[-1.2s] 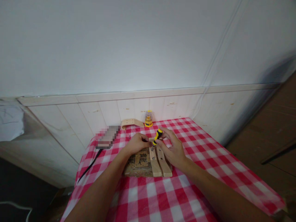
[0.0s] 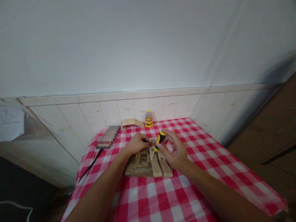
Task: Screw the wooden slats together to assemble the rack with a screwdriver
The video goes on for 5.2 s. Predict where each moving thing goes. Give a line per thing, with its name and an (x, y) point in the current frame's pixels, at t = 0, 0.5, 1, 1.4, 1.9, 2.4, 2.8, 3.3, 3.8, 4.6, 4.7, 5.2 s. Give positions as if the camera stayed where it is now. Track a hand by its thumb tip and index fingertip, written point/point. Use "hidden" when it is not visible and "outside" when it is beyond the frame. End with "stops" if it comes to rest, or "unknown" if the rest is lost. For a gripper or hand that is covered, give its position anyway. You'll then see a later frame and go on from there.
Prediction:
yellow and black screwdriver: (160, 141) (159, 141) (158, 144) (158, 143) (159, 142) (160, 137) (158, 137) (159, 136) (158, 137) (169, 135) (168, 136) (162, 142)
right hand: (159, 143)/(162, 130) (159, 144)/(161, 131) (158, 146)/(159, 133) (156, 147)/(160, 134) (157, 145)/(161, 133) (159, 139)/(163, 129) (158, 140)/(159, 128) (159, 139)/(161, 127) (158, 139)/(161, 129) (169, 133)/(175, 126) (168, 135)/(173, 127) (161, 141)/(166, 133)

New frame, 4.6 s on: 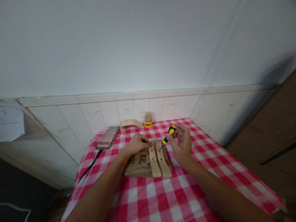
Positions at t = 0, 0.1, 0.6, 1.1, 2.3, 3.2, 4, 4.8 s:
yellow and black screwdriver: (168, 135) (168, 136) (161, 142) (158, 143) (159, 143) (160, 138) stops
right hand: (168, 133)/(174, 126) (167, 135)/(173, 128) (161, 142)/(165, 134) (159, 144)/(159, 133) (158, 144)/(161, 136) (159, 138)/(165, 131) (159, 139)/(163, 130) (156, 140)/(159, 130)

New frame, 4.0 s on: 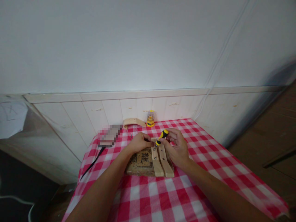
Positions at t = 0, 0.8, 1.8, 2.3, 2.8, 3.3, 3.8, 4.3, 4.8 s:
yellow and black screwdriver: (162, 137) (161, 137) (164, 142) (162, 144) (162, 143) (161, 143) (163, 139) (163, 137) (163, 136)
right hand: (162, 138)/(166, 130) (159, 139)/(162, 129) (161, 143)/(165, 133) (162, 146)/(161, 134) (160, 145)/(162, 134) (157, 146)/(162, 136) (160, 141)/(165, 131) (161, 139)/(164, 128) (163, 138)/(164, 125)

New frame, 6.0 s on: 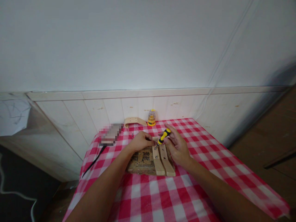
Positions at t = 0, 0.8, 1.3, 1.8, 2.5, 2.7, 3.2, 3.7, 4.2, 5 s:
yellow and black screwdriver: (164, 136) (163, 136) (163, 137) (163, 137) (163, 137) (168, 134) (167, 140) (164, 142) stops
right hand: (164, 137)/(163, 125) (160, 138)/(162, 128) (159, 139)/(164, 129) (161, 139)/(162, 128) (161, 139)/(163, 128) (166, 136)/(170, 125) (166, 141)/(169, 130) (163, 143)/(165, 131) (162, 145)/(163, 133) (158, 146)/(164, 136)

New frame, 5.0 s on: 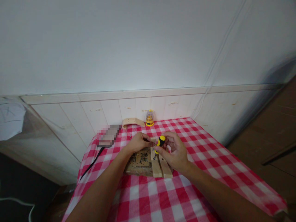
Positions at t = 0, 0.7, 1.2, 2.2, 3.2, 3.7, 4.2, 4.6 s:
yellow and black screwdriver: (160, 144) (162, 136) (161, 136) (161, 137) (159, 137) (160, 137) (164, 138) (162, 142)
right hand: (155, 147)/(161, 136) (160, 138)/(164, 127) (161, 138)/(162, 126) (161, 138)/(161, 126) (160, 139)/(159, 127) (157, 139)/(159, 128) (159, 139)/(165, 131) (160, 143)/(163, 134)

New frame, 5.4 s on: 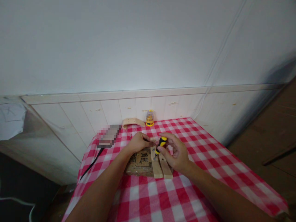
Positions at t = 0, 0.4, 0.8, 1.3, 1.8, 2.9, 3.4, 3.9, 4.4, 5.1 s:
yellow and black screwdriver: (161, 144) (161, 144) (162, 145) (163, 136) (162, 137) (161, 138) (160, 139) (169, 135) (163, 141) (161, 144)
right hand: (159, 146)/(159, 135) (157, 146)/(161, 137) (156, 147)/(162, 137) (160, 137)/(164, 126) (160, 138)/(162, 125) (161, 140)/(160, 129) (157, 141)/(161, 133) (168, 133)/(172, 127) (161, 142)/(164, 131) (162, 146)/(160, 132)

